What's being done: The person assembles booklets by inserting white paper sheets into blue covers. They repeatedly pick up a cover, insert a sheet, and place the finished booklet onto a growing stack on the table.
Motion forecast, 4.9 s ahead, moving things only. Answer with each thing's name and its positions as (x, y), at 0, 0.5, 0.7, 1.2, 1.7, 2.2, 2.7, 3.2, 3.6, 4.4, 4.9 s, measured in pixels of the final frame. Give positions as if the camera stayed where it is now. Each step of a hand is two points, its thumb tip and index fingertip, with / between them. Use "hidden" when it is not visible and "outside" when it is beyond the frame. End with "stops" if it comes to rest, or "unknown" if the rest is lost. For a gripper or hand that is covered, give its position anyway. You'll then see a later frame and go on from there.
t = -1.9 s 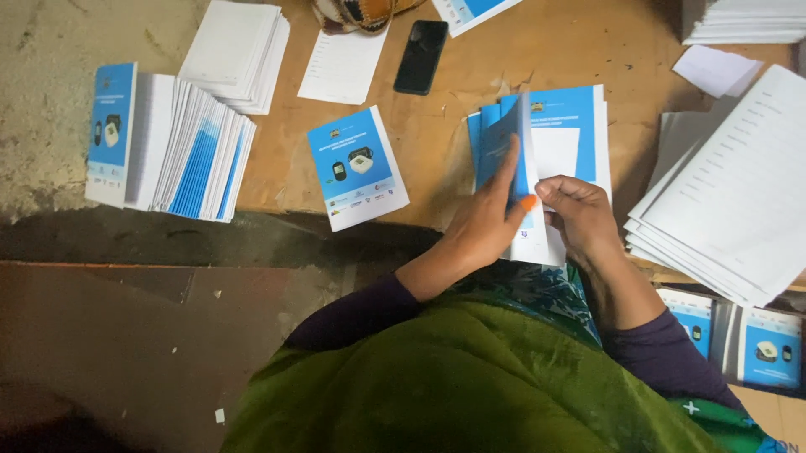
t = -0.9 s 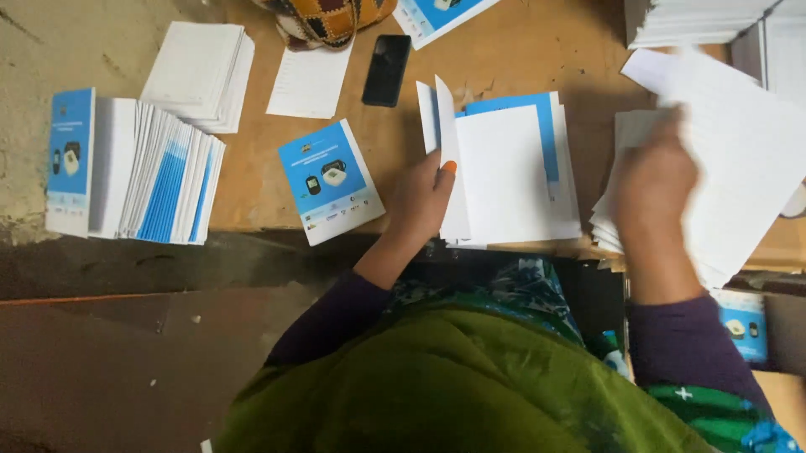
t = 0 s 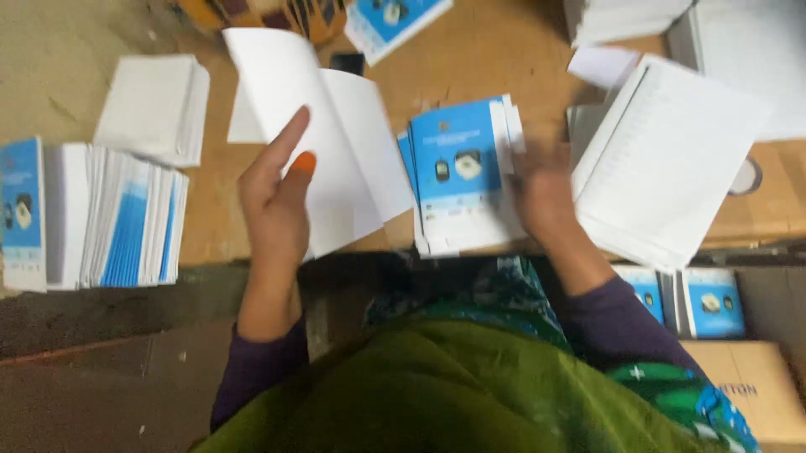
blue booklet cover: (334, 151) (439, 178) (432, 181) (442, 182) (466, 171) hidden hidden hidden hidden hidden hidden
blue booklet cover: hidden hidden hidden hidden (362, 169) (445, 170) (419, 174) (441, 169) (460, 172) hidden hidden
blue booklet cover: hidden hidden hidden (370, 167) hidden hidden hidden (360, 162) (364, 164) (395, 192) (331, 227)
folded white printed sheets: (674, 157) (669, 141) (514, 166) (472, 158) hidden hidden hidden hidden hidden hidden hidden
folded white printed sheets: hidden hidden (633, 168) (633, 168) (633, 168) (676, 148) (496, 168) (473, 146) hidden hidden hidden
folded white printed sheets: hidden hidden hidden hidden hidden hidden (630, 182) (630, 182) (630, 182) (645, 169) (638, 128)
left hand: (316, 160)/(306, 116) (394, 186)/(398, 156) (405, 190)/(393, 145) (427, 189)/(420, 161) (363, 170)/(355, 146) (394, 188)/(388, 162) (410, 178)/(389, 150) (436, 186)/(423, 154) (361, 183)/(347, 165) (380, 184)/(384, 159) (355, 186)/(369, 164)
right hand: (521, 172)/(521, 145) (623, 143)/(643, 106) (476, 180)/(481, 178) (441, 178)/(446, 184) (508, 182)/(510, 168) (595, 153)/(652, 118) (458, 187)/(464, 165) (453, 178)/(456, 177) (514, 182)/(522, 152) (604, 164)/(648, 142) (635, 150)/(656, 114)

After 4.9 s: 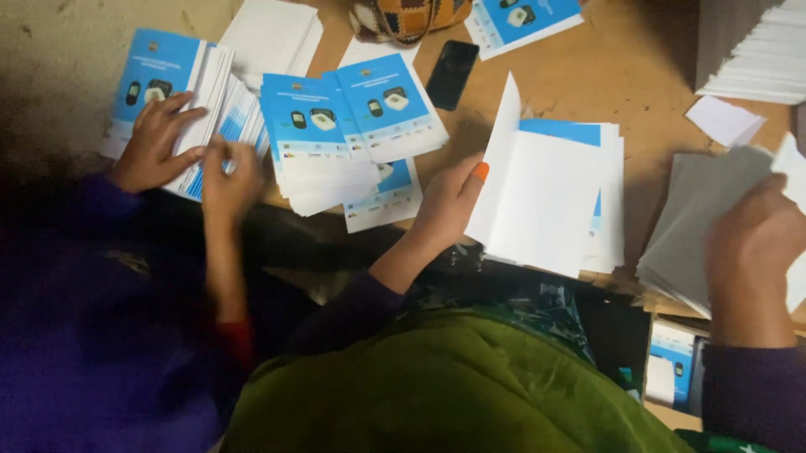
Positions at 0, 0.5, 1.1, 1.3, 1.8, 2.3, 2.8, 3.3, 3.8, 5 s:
blue booklet cover: (523, 189) (543, 173) (545, 178) (559, 173) (559, 173) (559, 173) (559, 173) hidden hidden hidden
blue booklet cover: (388, 107) (388, 107) (388, 107) (388, 107) (375, 96) (355, 73) (516, 130) (550, 155) (566, 139) (561, 141)
folded white printed sheets: (774, 189) (578, 198) hidden hidden hidden hidden hidden hidden hidden hidden
left hand: (481, 167)/(492, 152) (518, 185)/(530, 169) (484, 197)/(499, 183) (439, 187)/(451, 170) (384, 117)/(352, 119) (348, 120)/(321, 102) (474, 181)/(449, 139) (543, 224)/(525, 180) (526, 201)/(543, 134) (549, 180)/(551, 166)
right hand: (745, 213)/(780, 183) (557, 175)/(553, 171) (543, 206)/(567, 169) (547, 210)/(570, 173) (549, 214)/(566, 177) (552, 226)/(572, 174) (539, 203)/(551, 167) (570, 220)/(571, 206) (572, 221)/(574, 213) (605, 187)/(606, 154)

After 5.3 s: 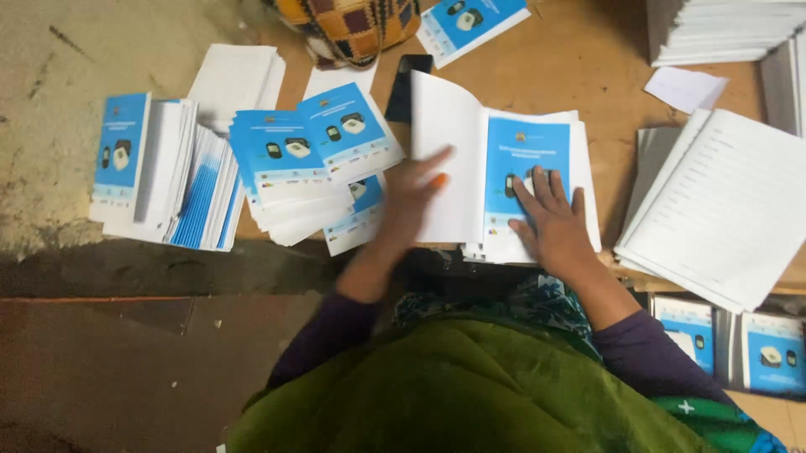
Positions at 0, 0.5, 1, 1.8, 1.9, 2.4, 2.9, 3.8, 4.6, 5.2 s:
blue booklet cover: (451, 157) (509, 150) (490, 182) (501, 173) (508, 174) (513, 177) hidden hidden hidden hidden
blue booklet cover: hidden hidden hidden (486, 143) (491, 143) (434, 158) (495, 155) (535, 170) (531, 185) (531, 185)
folded white printed sheets: (720, 208) (764, 208) (757, 211) (542, 157) (542, 157) hidden hidden hidden hidden hidden
folded white printed sheets: hidden hidden hidden (716, 209) (716, 209) (716, 209) (760, 211) hidden hidden hidden
left hand: (444, 173)/(443, 150) (439, 168)/(443, 136) (454, 186)/(461, 152) (499, 194)/(498, 153) (506, 195)/(505, 151) (434, 173)/(416, 157) (428, 171)/(424, 141) (510, 236)/(527, 194) (347, 149)/(338, 140) (365, 136)/(352, 149)
right hand: (513, 223)/(514, 183) (672, 217)/(739, 192) (687, 197)/(721, 173) (507, 187)/(511, 181) (516, 189)/(517, 186) (571, 202)/(579, 179) (671, 207)/(729, 183) (598, 196)/(584, 156) (522, 215)/(531, 170) (523, 220)/(527, 190)

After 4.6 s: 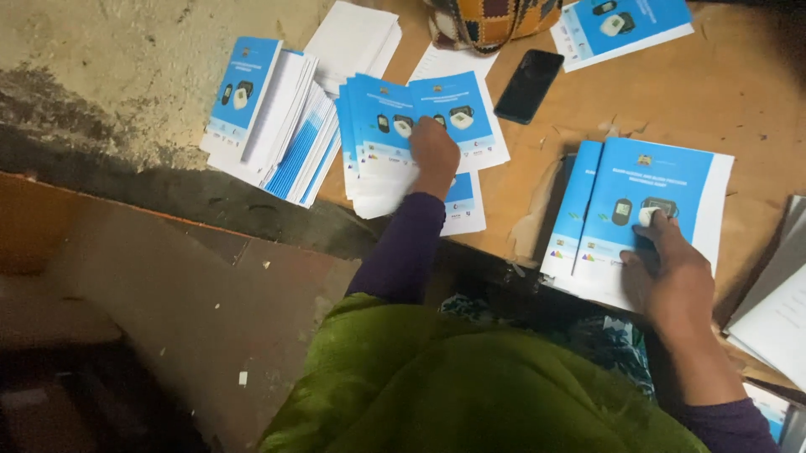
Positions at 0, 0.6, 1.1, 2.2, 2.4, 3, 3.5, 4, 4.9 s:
blue booklet cover: hidden hidden hidden hidden hidden (627, 205) (636, 200) (632, 218) (643, 229)
blue booklet cover: (460, 120) (467, 122) (470, 124) (627, 201) (621, 198) (583, 191) (592, 160) (579, 150) (584, 156)
left hand: (442, 141)/(436, 130) (467, 133)/(449, 142) (436, 131)/(428, 131) (624, 257)/(588, 207) (645, 266)/(614, 207) (597, 221)/(581, 161) (633, 229)/(609, 196) (591, 207)/(566, 229) (591, 214)/(573, 239)
right hand: (629, 258)/(655, 213) (629, 264)/(644, 233) (631, 266)/(647, 230) (679, 248)/(688, 232) (662, 253)/(667, 237) (642, 253)/(649, 233) (656, 269)/(663, 240) outside outside

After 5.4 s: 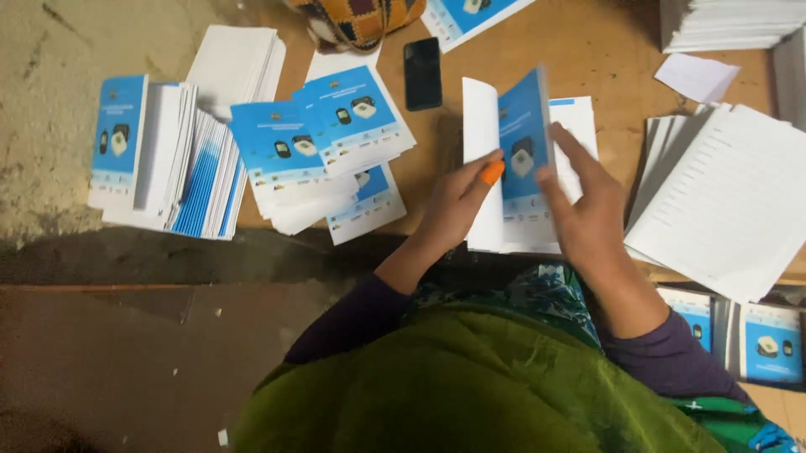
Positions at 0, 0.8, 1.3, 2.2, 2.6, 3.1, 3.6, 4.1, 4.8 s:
blue booklet cover: (482, 145) (500, 131) (499, 178) (521, 165) (540, 176) hidden hidden hidden hidden
blue booklet cover: hidden hidden hidden hidden (441, 147) (517, 153) (507, 168) (492, 172) (528, 149)
folded white printed sheets: (724, 201) (766, 211) (749, 205) (569, 153) hidden hidden hidden hidden hidden
folded white printed sheets: hidden hidden hidden (735, 209) (735, 209) (774, 213) (763, 215) (569, 174) (578, 141)
left hand: (492, 170)/(502, 154) (408, 150)/(415, 114) (462, 178)/(471, 140) (526, 196)/(504, 151) (423, 155)/(393, 128) (449, 170)/(449, 139) (454, 179)/(452, 142) (487, 181)/(478, 143) (537, 210)/(512, 153)
right hand: (540, 176)/(546, 134) (679, 207)/(715, 172) (663, 195)/(689, 162) (538, 182)/(538, 182) (569, 198)/(603, 172) (674, 205)/(738, 184) (685, 213)/(721, 181) (539, 189)/(542, 165) (538, 180)/(539, 185)

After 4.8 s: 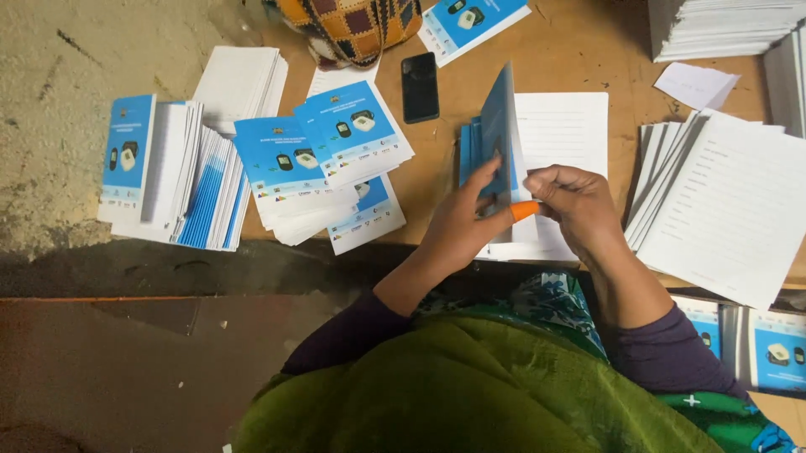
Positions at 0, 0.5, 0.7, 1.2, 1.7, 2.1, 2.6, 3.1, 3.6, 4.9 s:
stack of assembled blue booklets: (542, 170) (542, 170) (542, 170) (542, 170) (542, 170) (542, 170) (547, 182) (526, 183) (531, 185) (570, 175)
blue booklet cover: (516, 151) (537, 164) (535, 175) hidden hidden hidden hidden hidden hidden hidden
blue booklet cover: (497, 138) (450, 157) (402, 127) (503, 150) (491, 173) (538, 155) (554, 166) (515, 177) (518, 171) hidden
folded white printed sheets: (728, 208) (728, 208) (728, 208) (756, 203) (580, 151) hidden hidden hidden hidden hidden
left hand: (525, 209)/(501, 155) (445, 183)/(416, 131) (370, 165)/(321, 95) (451, 179)/(424, 124) (473, 192)/(462, 135) (527, 225)/(540, 186) (506, 188)/(455, 163) (500, 174)/(470, 182) (531, 184)/(510, 169) (573, 190)/(535, 168)
right hand: (530, 181)/(531, 186) (571, 188)/(598, 161) (575, 196)/(603, 177) (676, 205)/(716, 180) (568, 178)/(573, 170) (582, 159)/(564, 169) (569, 182)/(635, 145) (545, 179)/(605, 157) (542, 183)/(591, 158) (603, 185)/(587, 178)

